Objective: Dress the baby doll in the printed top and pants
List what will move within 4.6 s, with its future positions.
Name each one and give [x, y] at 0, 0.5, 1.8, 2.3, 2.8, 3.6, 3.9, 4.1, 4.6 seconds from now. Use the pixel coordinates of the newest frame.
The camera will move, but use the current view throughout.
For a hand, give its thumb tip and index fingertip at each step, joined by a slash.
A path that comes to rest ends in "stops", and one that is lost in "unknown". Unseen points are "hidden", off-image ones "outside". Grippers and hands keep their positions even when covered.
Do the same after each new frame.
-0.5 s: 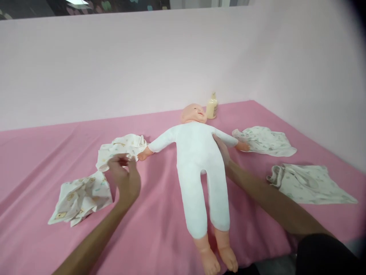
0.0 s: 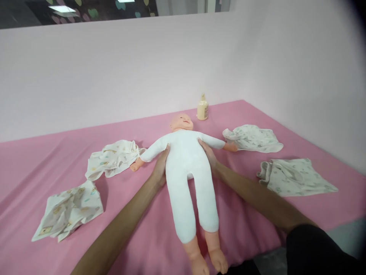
green-printed white baby top: [253, 138] [253, 138] [253, 138] [253, 138] [253, 138] [279, 123] [262, 169] [247, 167] [275, 131]
right hand: [199, 138]/[187, 146] [197, 143]/[186, 150] [280, 176]/[280, 164] [278, 166]/[275, 159] [252, 145]/[251, 139] [303, 95]/[292, 94] [279, 97]/[278, 115] [302, 82]/[296, 101] outside

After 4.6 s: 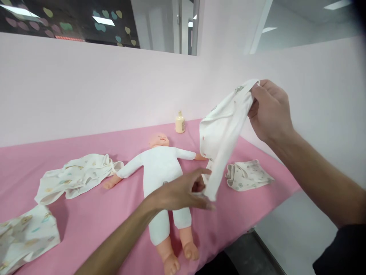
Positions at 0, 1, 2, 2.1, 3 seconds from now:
green-printed white baby top: [223, 137] [247, 154] [210, 186] [211, 189] [235, 146]
right hand: [253, 85]/[253, 93] [289, 66]/[290, 79] [237, 150]/[239, 116] [226, 167]/[222, 126] [266, 102]/[262, 90]

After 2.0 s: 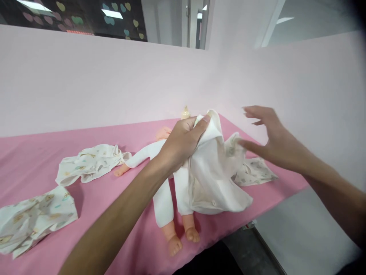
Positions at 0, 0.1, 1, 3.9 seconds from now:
green-printed white baby top: [214, 168] [214, 170] [240, 137] [137, 202]
left hand: [215, 115]/[204, 137] [222, 118]/[211, 139] [182, 144]/[187, 139] [144, 170]/[149, 164]
right hand: [241, 144]/[246, 110] [229, 159]/[228, 119] [274, 97]/[271, 85] [184, 153]/[185, 158]

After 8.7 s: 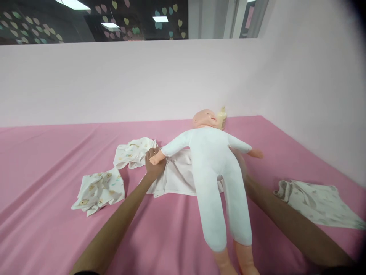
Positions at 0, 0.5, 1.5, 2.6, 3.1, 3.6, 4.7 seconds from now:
green-printed white baby top: [176, 174] [156, 179] [156, 179] [156, 179] [156, 179] [156, 179] [163, 179]
left hand: [163, 157]/[162, 152] [195, 169]/[196, 157] [195, 162]/[194, 154] [191, 156]/[190, 165] [191, 156]/[189, 166] unknown

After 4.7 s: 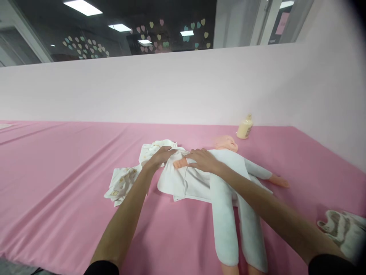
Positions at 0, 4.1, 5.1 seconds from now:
green-printed white baby top: [184, 182] [204, 168] [208, 160]
left hand: [179, 150]/[177, 154] [197, 150]/[198, 150] [262, 170]/[262, 166]
right hand: [189, 164]/[185, 159] [240, 168]/[240, 171] [265, 182]/[266, 186]

